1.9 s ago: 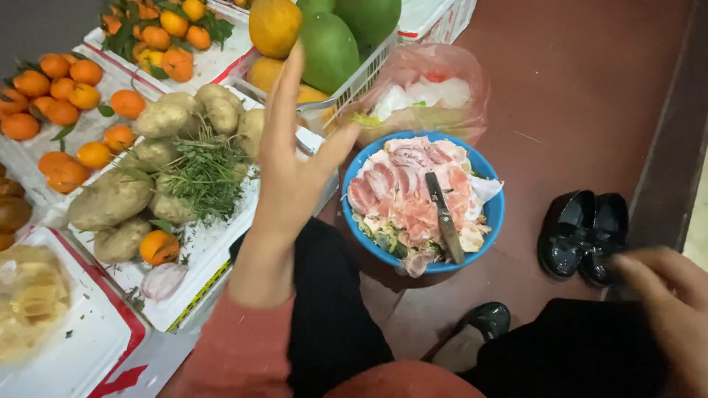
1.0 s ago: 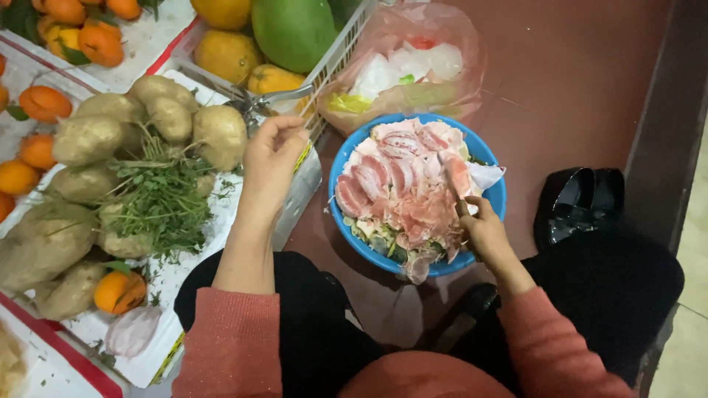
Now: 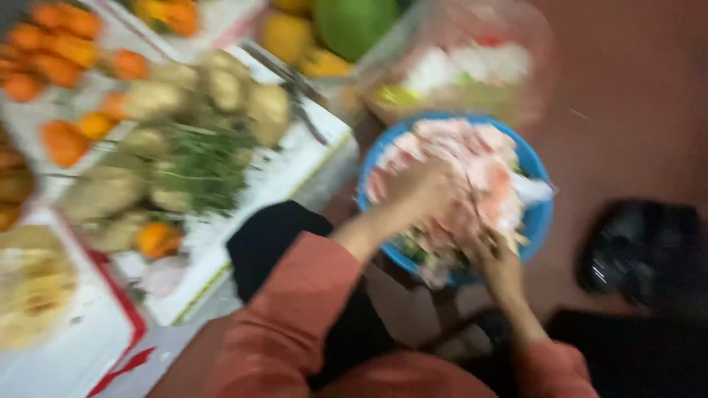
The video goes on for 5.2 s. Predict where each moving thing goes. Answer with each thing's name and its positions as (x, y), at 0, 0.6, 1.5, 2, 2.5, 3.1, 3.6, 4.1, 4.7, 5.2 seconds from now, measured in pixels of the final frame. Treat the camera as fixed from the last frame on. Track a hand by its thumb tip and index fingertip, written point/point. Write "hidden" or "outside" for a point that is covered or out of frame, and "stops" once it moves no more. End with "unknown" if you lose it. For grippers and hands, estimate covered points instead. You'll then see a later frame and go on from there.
knife with wooden handle: (477, 213) (477, 216) (457, 196) stops
left hand: (450, 189)/(444, 190) (470, 199)/(461, 197) (462, 195)/(455, 161) unknown
right hand: (473, 239)/(483, 227) (472, 247)/(487, 228) outside outside outside outside outside outside outside outside

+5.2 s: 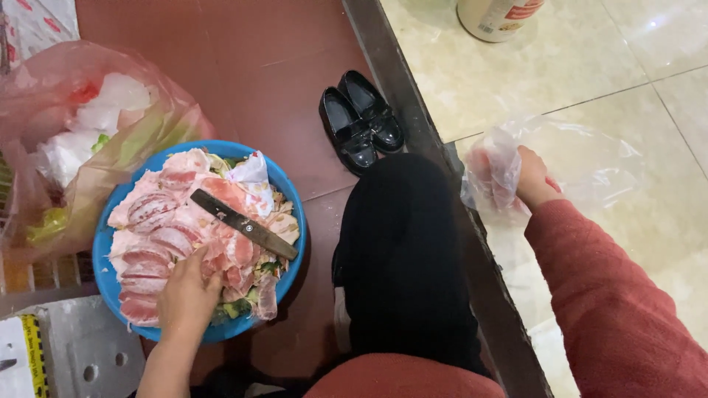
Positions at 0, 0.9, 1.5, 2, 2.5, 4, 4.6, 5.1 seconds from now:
knife with wooden handle: (243, 224) (243, 224) (243, 224) (243, 224) (243, 224) (297, 264) (292, 258) (264, 255)
clear plastic bag of pomelo flesh: (517, 171) (516, 175) (508, 180) (531, 189) (516, 205) hidden hidden hidden
pink pomelo segment: (173, 240) (173, 240) (173, 240) (173, 240) hidden hidden (178, 242) (132, 279)
left hand: (217, 277)/(201, 249) (222, 275)/(210, 249) (225, 275)/(211, 248) (224, 273)/(213, 246) (196, 273)/(182, 257) (183, 242)/(161, 237) (192, 243)/(173, 241) (85, 276)/(105, 262)
right hand: (498, 162)/(511, 169) (467, 159)/(490, 163) (497, 173)/(497, 174) (523, 183)/(537, 176) unknown

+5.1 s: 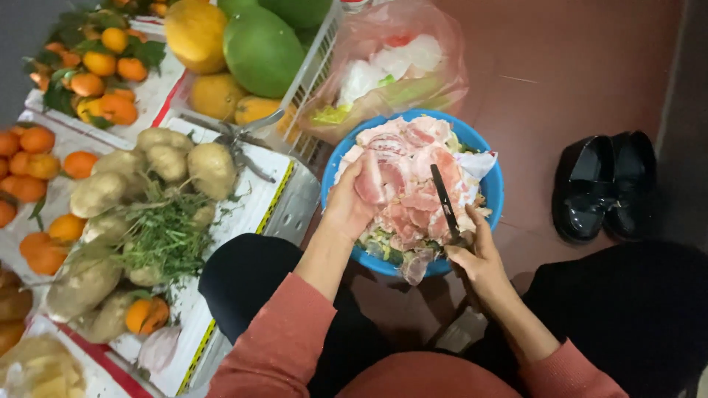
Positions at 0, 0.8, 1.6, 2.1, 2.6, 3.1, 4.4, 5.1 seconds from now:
knife with wooden handle: (451, 224) (393, 235) (398, 224) (405, 211) (435, 181) (456, 171) hidden hidden
pink pomelo segment: (370, 178) (352, 169) (390, 187) (413, 194) (410, 207) (414, 213) (402, 197) (405, 194)
left hand: (360, 159)/(369, 157) (341, 156)/(356, 147) (380, 166)/(385, 169) (407, 172)/(412, 178) (411, 181)/(417, 184) (413, 187)/(428, 184) (392, 178)/(399, 170) (398, 184)/(403, 173)
right hand: (447, 250)/(465, 206) (411, 264)/(424, 212) (412, 256)/(419, 202) (422, 246)/(426, 200) (464, 206)/(449, 181) (480, 171)/(469, 155) (414, 225)/(413, 221) (419, 225)/(420, 222)

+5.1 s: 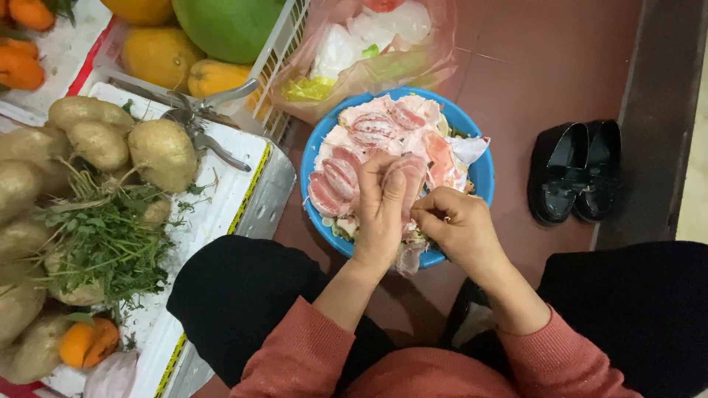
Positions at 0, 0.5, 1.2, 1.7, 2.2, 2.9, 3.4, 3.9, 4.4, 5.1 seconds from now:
pink pomelo segment: (406, 187) (403, 187) (419, 197) (418, 193) (387, 174) (388, 174) (379, 187) (395, 185) (402, 200) (422, 184)
left hand: (397, 174)/(399, 160) (383, 172)/(385, 155) (411, 173)/(418, 161) (417, 179)/(421, 156) (374, 163)/(377, 137) (397, 176)/(373, 147) (367, 156)/(341, 159) (386, 158)/(386, 153) (391, 165)/(407, 168) (418, 183)/(393, 157)
right hand: (414, 218)/(415, 214) (427, 205)/(423, 203) (441, 180)/(438, 175) (436, 180)/(437, 183) (434, 197)/(428, 199) (394, 211)/(397, 206) (399, 225)/(399, 220) (433, 193)/(432, 188) (451, 178)/(458, 176) (442, 182)/(452, 142)

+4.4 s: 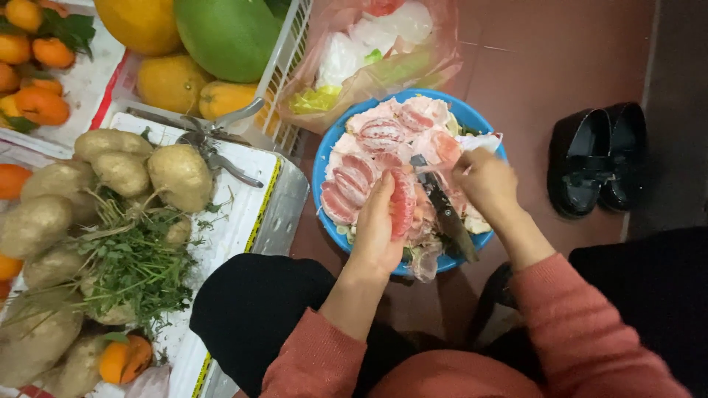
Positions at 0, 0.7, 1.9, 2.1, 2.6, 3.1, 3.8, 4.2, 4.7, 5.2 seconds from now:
pink pomelo segment: (400, 203) (420, 186) (422, 188) (421, 191) (422, 190) (419, 201) (422, 202) (383, 180) (386, 181) (391, 187)
left hand: (387, 169)/(404, 171) (416, 185)/(390, 160) (427, 202)/(412, 171) (425, 200)/(416, 171) (427, 198)/(422, 168) (418, 186)/(424, 177) (414, 184)/(429, 172) (362, 163)/(377, 146) (381, 171)/(372, 148) (373, 160)/(375, 148)
right hand: (454, 177)/(461, 174) (441, 183)/(449, 142) (449, 173)/(449, 164) (452, 178)/(450, 171) (447, 184)/(443, 182) (439, 186)/(436, 185) (436, 197)/(434, 193) (426, 188)/(422, 194) (397, 209)/(400, 207) (402, 214)/(405, 211)

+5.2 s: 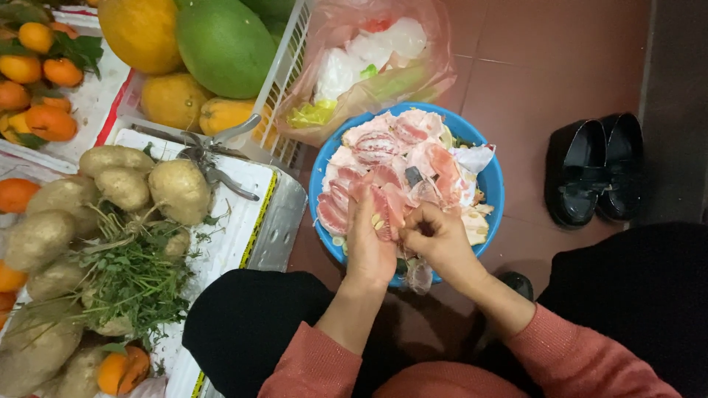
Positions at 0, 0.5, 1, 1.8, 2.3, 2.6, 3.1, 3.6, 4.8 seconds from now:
pink pomelo segment: (385, 211) (383, 218) (389, 224) (390, 218) (390, 212) (400, 215) (407, 215) (411, 217) (414, 215)
left hand: (364, 187)/(367, 173) (375, 187)/(380, 179) (371, 191)/(391, 182) (376, 189)/(391, 177) (361, 182)/(388, 178) (379, 188)/(390, 187) (403, 203)/(393, 183) (406, 205)/(403, 190) (407, 204)/(403, 191)
right hand: (398, 236)/(401, 233) (425, 213)/(427, 205) (449, 172)/(457, 166) (412, 216)/(411, 209) (424, 194)/(427, 175) (391, 210)/(400, 197) (414, 203)/(417, 195) stops

